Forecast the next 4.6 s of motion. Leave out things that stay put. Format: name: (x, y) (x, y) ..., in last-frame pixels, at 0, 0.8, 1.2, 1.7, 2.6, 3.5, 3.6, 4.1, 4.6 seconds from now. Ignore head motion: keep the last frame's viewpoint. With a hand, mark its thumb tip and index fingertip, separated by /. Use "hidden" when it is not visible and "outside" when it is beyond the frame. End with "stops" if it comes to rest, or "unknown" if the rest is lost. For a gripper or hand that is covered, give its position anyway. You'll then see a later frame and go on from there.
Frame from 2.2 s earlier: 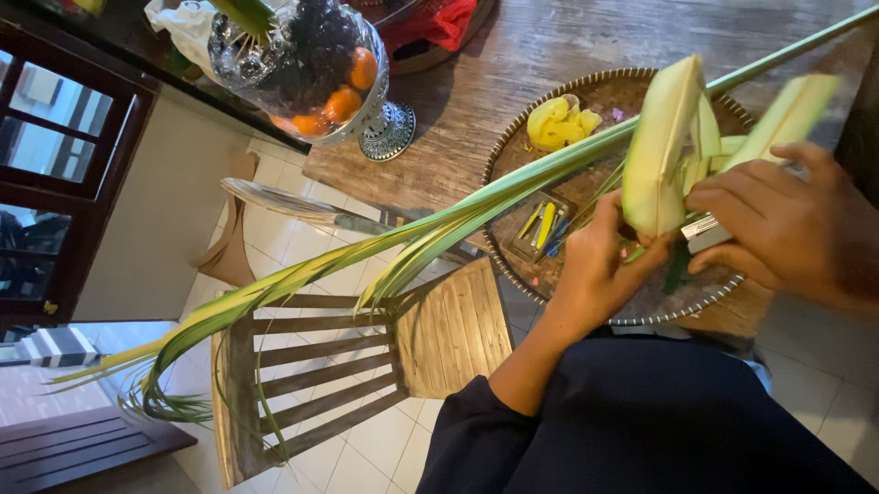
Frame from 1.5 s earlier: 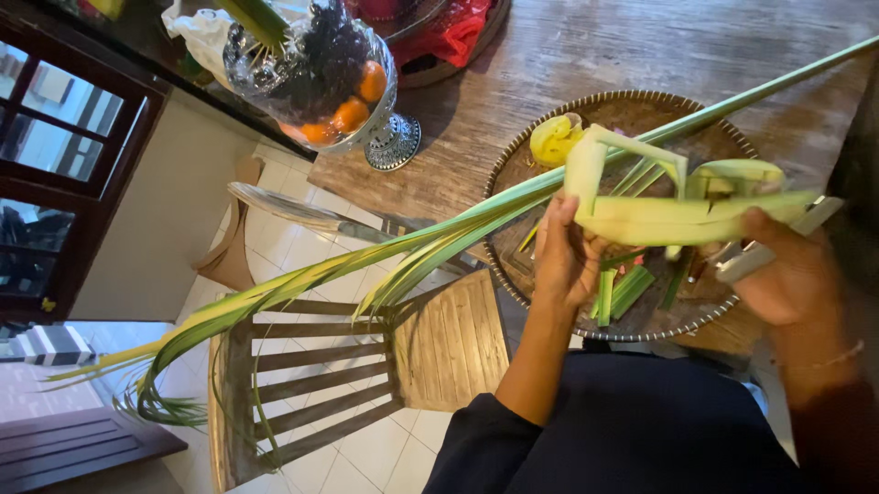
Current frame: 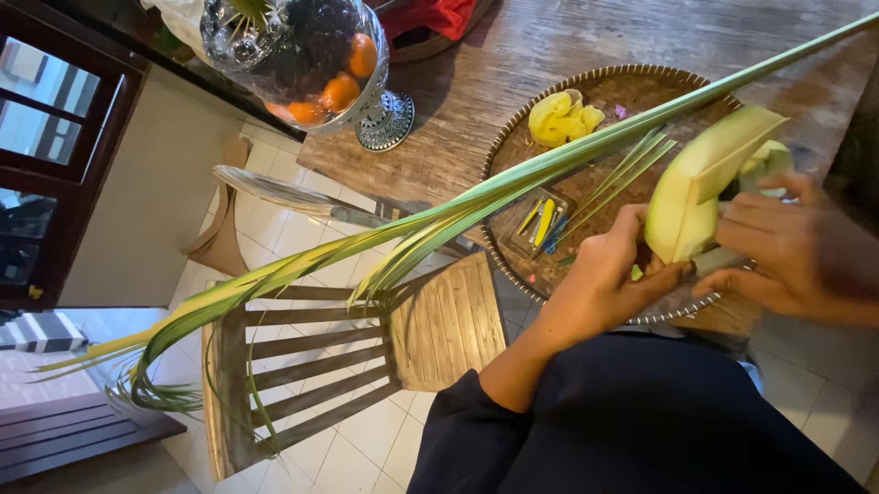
square folded palm-leaf frame: (698, 185) (692, 216) (699, 229) (688, 245) (662, 233) (712, 189) (713, 200) (727, 177) (727, 177)
silver metal stapler: (720, 261) (785, 212) (788, 237) (766, 243) (696, 275) (799, 256) (818, 245) (789, 219) (693, 257)
bunch of short palm-leaf strips: (619, 276) (619, 276) (619, 276) (619, 276) (619, 276) (619, 276) (619, 276) (619, 276) (603, 267)
left hand: (686, 271)/(664, 218) (645, 217)/(635, 188) (659, 246)/(663, 223) (664, 256)/(668, 250) (668, 244)/(652, 228) (666, 249)/(688, 240) (665, 253)/(683, 246) (620, 229)/(616, 215) (617, 280)/(606, 253)
right hand: (713, 295)/(713, 243) (720, 236)/(746, 205) (702, 239)/(737, 222) (692, 259)/(719, 245) (683, 300)/(674, 258) (834, 210)/(774, 213) (804, 221)/(787, 220) (761, 195)/(770, 205) (660, 251)/(679, 248)

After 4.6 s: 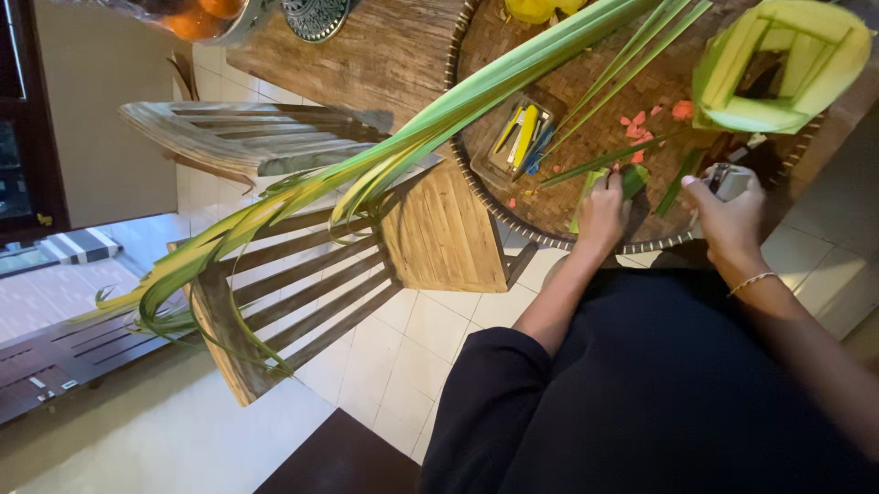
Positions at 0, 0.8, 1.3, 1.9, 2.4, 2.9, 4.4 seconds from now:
silver metal stapler: (728, 181) (706, 199) (722, 205) (713, 206) (723, 210) (717, 215) (630, 221)
bunch of short palm-leaf strips: (611, 189) (649, 197) (649, 198) (644, 209) (643, 214) (644, 221) (565, 194)
left hand: (628, 201)/(617, 168) (650, 195)/(644, 167) (649, 191)/(645, 176) (655, 206)/(656, 179) (662, 212)/(657, 189) (656, 218)/(626, 171) (580, 183)/(558, 163)
right hand: (685, 175)/(712, 168) (665, 203)/(682, 183) (686, 198)/(706, 189) (666, 209)/(684, 185) (668, 203)/(696, 195) (657, 228)/(677, 201) (618, 234)/(615, 204)

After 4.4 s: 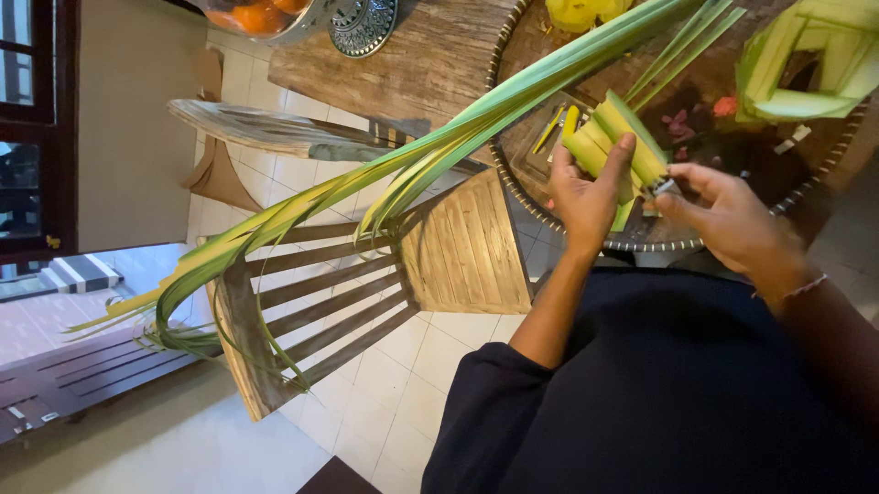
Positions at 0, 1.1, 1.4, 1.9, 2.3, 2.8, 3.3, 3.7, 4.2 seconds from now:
silver metal stapler: (668, 189) (735, 180) (747, 170) (769, 184) (762, 190) (753, 192) (720, 198) (668, 202) (669, 205)
bunch of short palm-leaf strips: (614, 145) (618, 205) (653, 187) (642, 186) (644, 177) (657, 191) (663, 199) (603, 153) (603, 172)
single short palm-leaf strip: (622, 215) (682, 202) (683, 173) (686, 166) (701, 172) (686, 190) (688, 198) (635, 141) (626, 161)
left hand: (626, 141)/(601, 129) (637, 217)/(632, 200) (685, 197)/(676, 171) (687, 187)/(663, 186) (680, 181)/(625, 148) (684, 199)/(671, 172) (672, 224)/(676, 182) (630, 143)/(612, 127) (624, 162)/(605, 150)
right hand: (658, 199)/(651, 178) (699, 212)/(709, 200) (690, 195)/(706, 180) (714, 185)/(731, 167) (698, 208)/(724, 184) (702, 215)/(739, 175) (718, 224)/(714, 177) (663, 208)/(648, 194) (640, 209)/(662, 185)

